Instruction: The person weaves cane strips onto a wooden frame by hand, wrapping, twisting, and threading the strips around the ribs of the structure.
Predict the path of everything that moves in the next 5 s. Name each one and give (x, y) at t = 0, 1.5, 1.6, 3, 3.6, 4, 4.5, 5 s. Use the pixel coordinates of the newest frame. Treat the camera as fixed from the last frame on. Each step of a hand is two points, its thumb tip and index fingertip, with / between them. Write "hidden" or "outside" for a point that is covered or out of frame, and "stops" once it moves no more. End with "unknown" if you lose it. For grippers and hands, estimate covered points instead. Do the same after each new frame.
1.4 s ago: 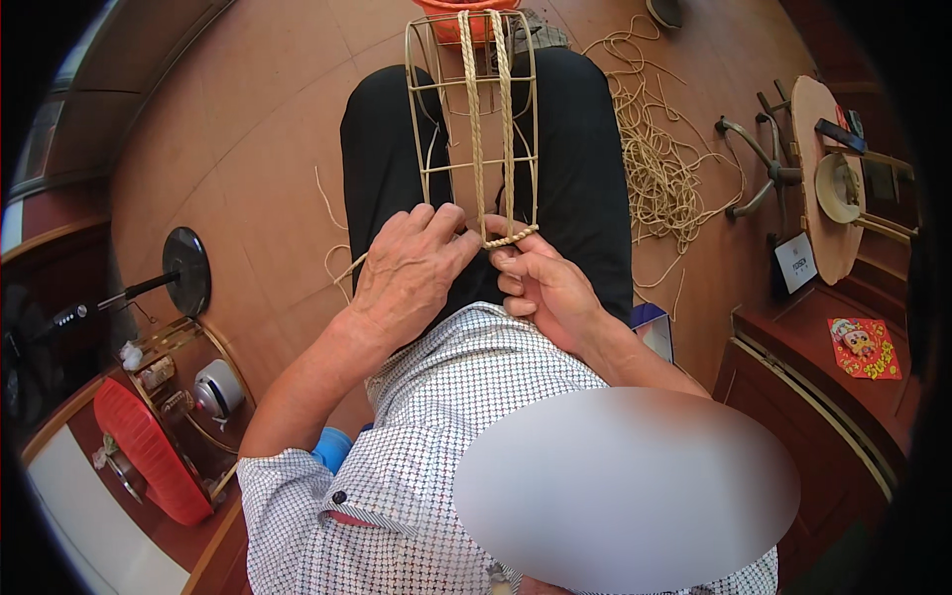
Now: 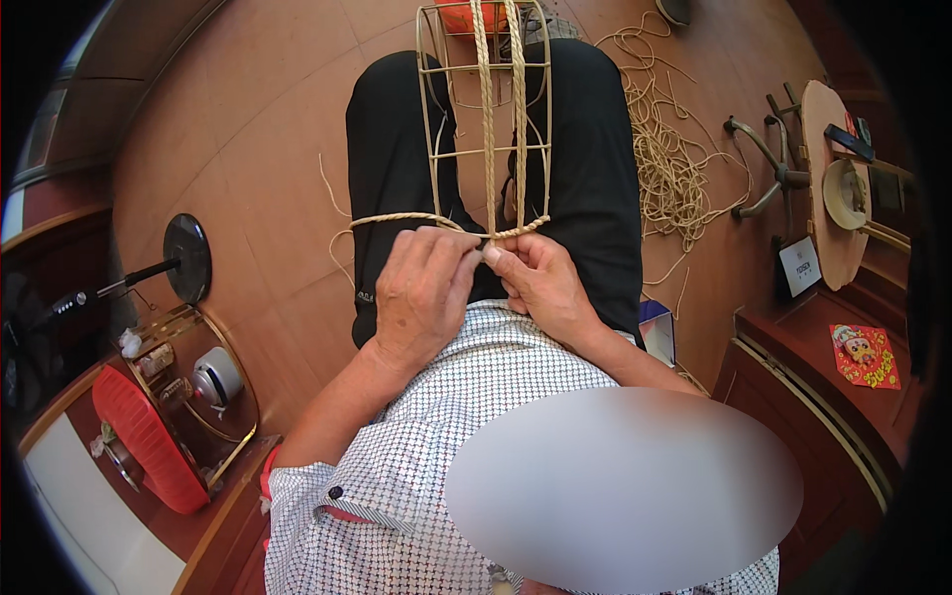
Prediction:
cage-like ribbed weaving frame: (488, 119) (484, 74) stops
long twisted cane strip: (379, 219) (349, 247) (332, 271) (355, 152) (350, 136) (355, 118) (337, 249) (310, 331)
left hand: (467, 255)/(470, 243) (284, 338)/(272, 344) (257, 380)/(253, 384) (292, 255)/(287, 254) (466, 174)/(469, 140) (469, 165)/(479, 176) (269, 281)/(281, 308) (204, 425)/(208, 431)
right hand: (490, 247)/(487, 256) (483, 152)/(490, 142) (481, 153)/(490, 144) (486, 151)/(493, 138) (499, 159)/(491, 142) (500, 161)/(494, 145) (483, 167)/(496, 149) (477, 167)/(495, 150)

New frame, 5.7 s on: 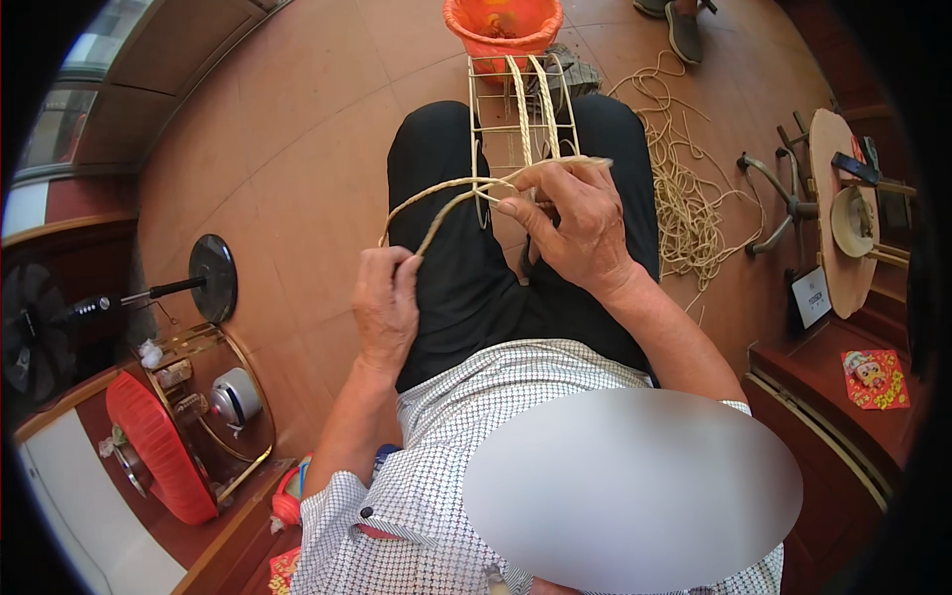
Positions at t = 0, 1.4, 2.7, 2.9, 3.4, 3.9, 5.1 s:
long twisted cane strip: (399, 223) (406, 171) (397, 285) (412, 230) (375, 251) (395, 194) (330, 317)
left hand: (411, 262)/(403, 260) (515, 251)/(511, 283) (291, 303)/(278, 284) (465, 279)/(457, 256) (275, 288)/(271, 274) (520, 237)/(514, 194) (214, 397)/(214, 397)
right hand: (507, 204)/(526, 192) (538, 222)/(528, 206) (503, 212)/(524, 205) (509, 207)/(524, 198) (507, 214)/(517, 203) (529, 218)/(525, 203) (500, 213)/(521, 211)

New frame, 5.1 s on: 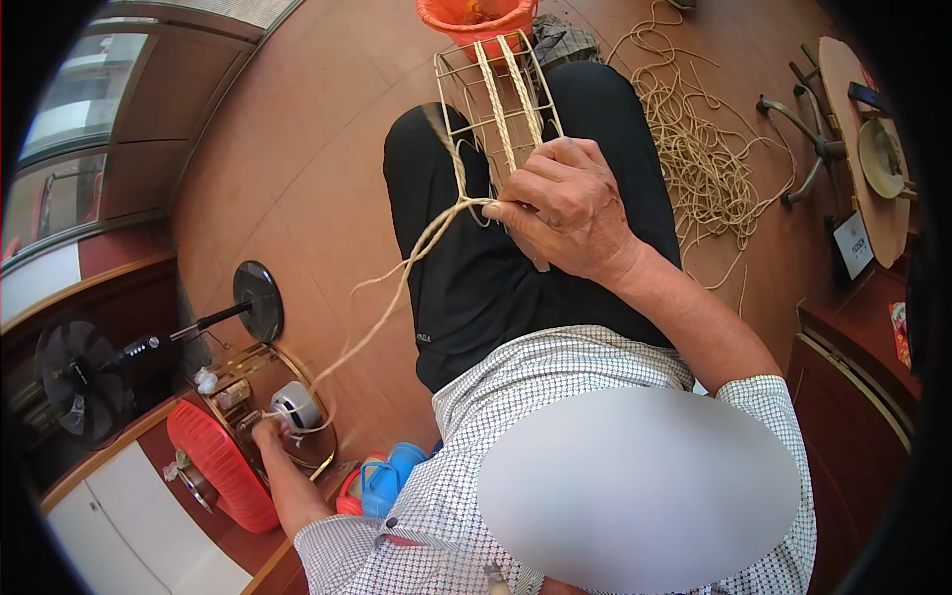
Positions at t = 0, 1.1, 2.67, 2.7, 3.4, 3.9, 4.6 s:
long twisted cane strip: (379, 320) (346, 190) (394, 271) (385, 274) (414, 236) (385, 235) (389, 205)
left hand: (275, 409)/(275, 409) (268, 290)/(254, 275) (319, 303)/(315, 286) (293, 313)/(292, 299) (376, 262)/(368, 243) (313, 296)/(318, 293) (508, 255)/(486, 206)

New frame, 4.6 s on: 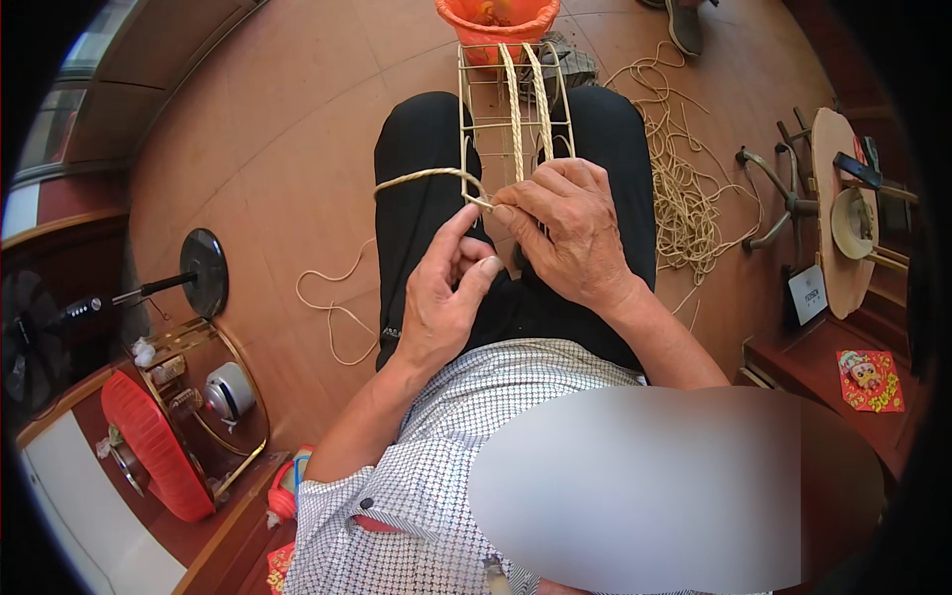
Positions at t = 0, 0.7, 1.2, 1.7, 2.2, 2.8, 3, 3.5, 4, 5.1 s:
cage-like ribbed weaving frame: (515, 125) (514, 126) (513, 124) (513, 125) (514, 125) (513, 154) (512, 156) (518, 155) (519, 158) (511, 164)
long twisted cane strip: (381, 187) (406, 170) (329, 286) (378, 257) (358, 237) (345, 284) (488, 237) (497, 214) (499, 204) (480, 120)
left hand: (492, 259)/(475, 206) (445, 288)/(445, 319) (220, 365)/(215, 373) (253, 263)/(248, 242) (300, 257)/(294, 249) (467, 262)/(462, 249) (472, 219)/(465, 211) (481, 178)/(471, 170) (484, 153)/(470, 145) (469, 65)/(458, 66)
right hand: (501, 210)/(509, 203) (491, 227)/(504, 207) (487, 214)/(505, 211) (491, 215)/(507, 214) (491, 220)/(509, 220) (503, 264)/(518, 261) (509, 264)/(519, 253) (528, 259)/(530, 245) (529, 268)/(530, 260) (531, 310)/(522, 299)

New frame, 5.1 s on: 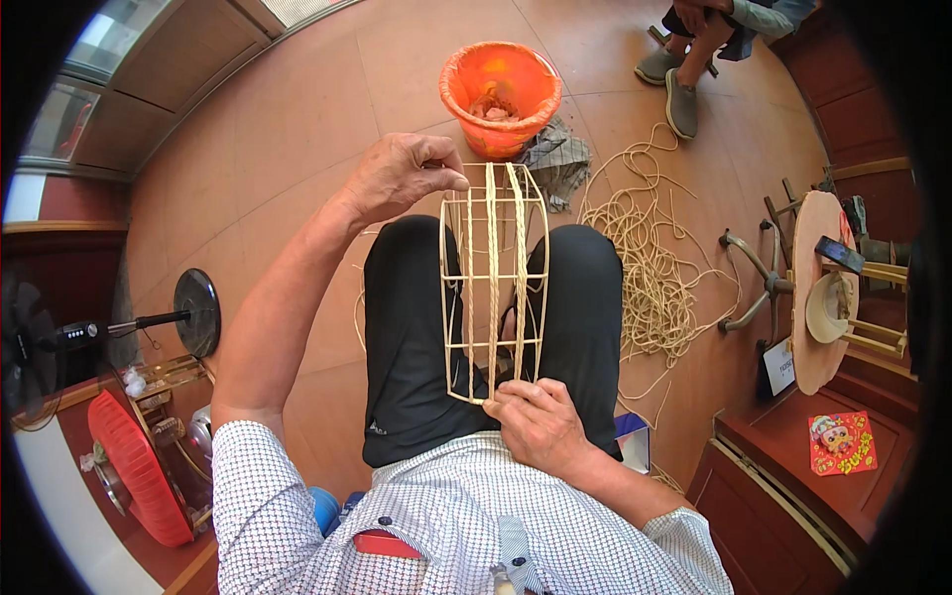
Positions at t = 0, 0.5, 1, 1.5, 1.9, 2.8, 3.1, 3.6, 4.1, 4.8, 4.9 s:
cage-like ribbed weaving frame: (494, 278) (490, 283) (488, 284) (507, 207) (501, 132) (497, 265) (502, 278) stops
long twisted cane strip: (469, 238) (465, 230) (460, 234) (477, 179) (442, 119) (468, 249) (476, 223) (483, 208) (490, 206) stops
left hand: (463, 180)/(453, 179) (468, 163)/(462, 168) (467, 168)/(461, 169) (468, 98)/(454, 98) (482, 219)/(462, 220) (465, 244)/(446, 234) (478, 177)/(463, 163) (484, 149)/(479, 140) (485, 140)/(476, 143) stops
right hand: (501, 413)/(494, 405) (494, 424)/(490, 418) (493, 428)/(490, 419) (604, 327)/(609, 306) (583, 189)/(574, 172) (530, 346)/(531, 337) (531, 358)/(531, 348) (530, 371)/(530, 360) (560, 353)/(568, 336) (489, 160)/(494, 151) (492, 157)/(495, 151)

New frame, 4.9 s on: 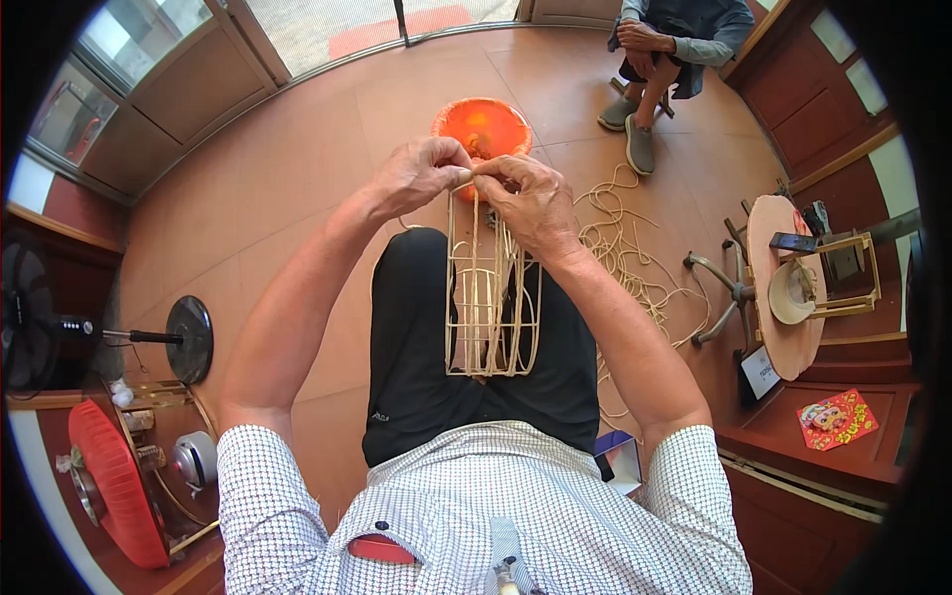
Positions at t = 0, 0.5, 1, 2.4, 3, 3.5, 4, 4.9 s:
long twisted cane strip: (474, 216) (459, 162) (458, 158) (271, 245) (470, 219) (476, 204) (465, 240) (420, 314)
left hand: (467, 172)/(467, 177) (437, 175)/(436, 159) (470, 209)/(475, 151) (81, 268)/(76, 269) (466, 233)/(464, 214) (478, 215)/(467, 217) (474, 276)/(469, 278) (443, 394)/(460, 368)
right hand: (477, 178)/(479, 174) (484, 177)/(484, 177) (479, 168)/(490, 186) (471, 173)/(482, 179) (481, 176)/(480, 178) (478, 178)/(478, 186) (469, 177)/(479, 186) (523, 356)/(534, 363)

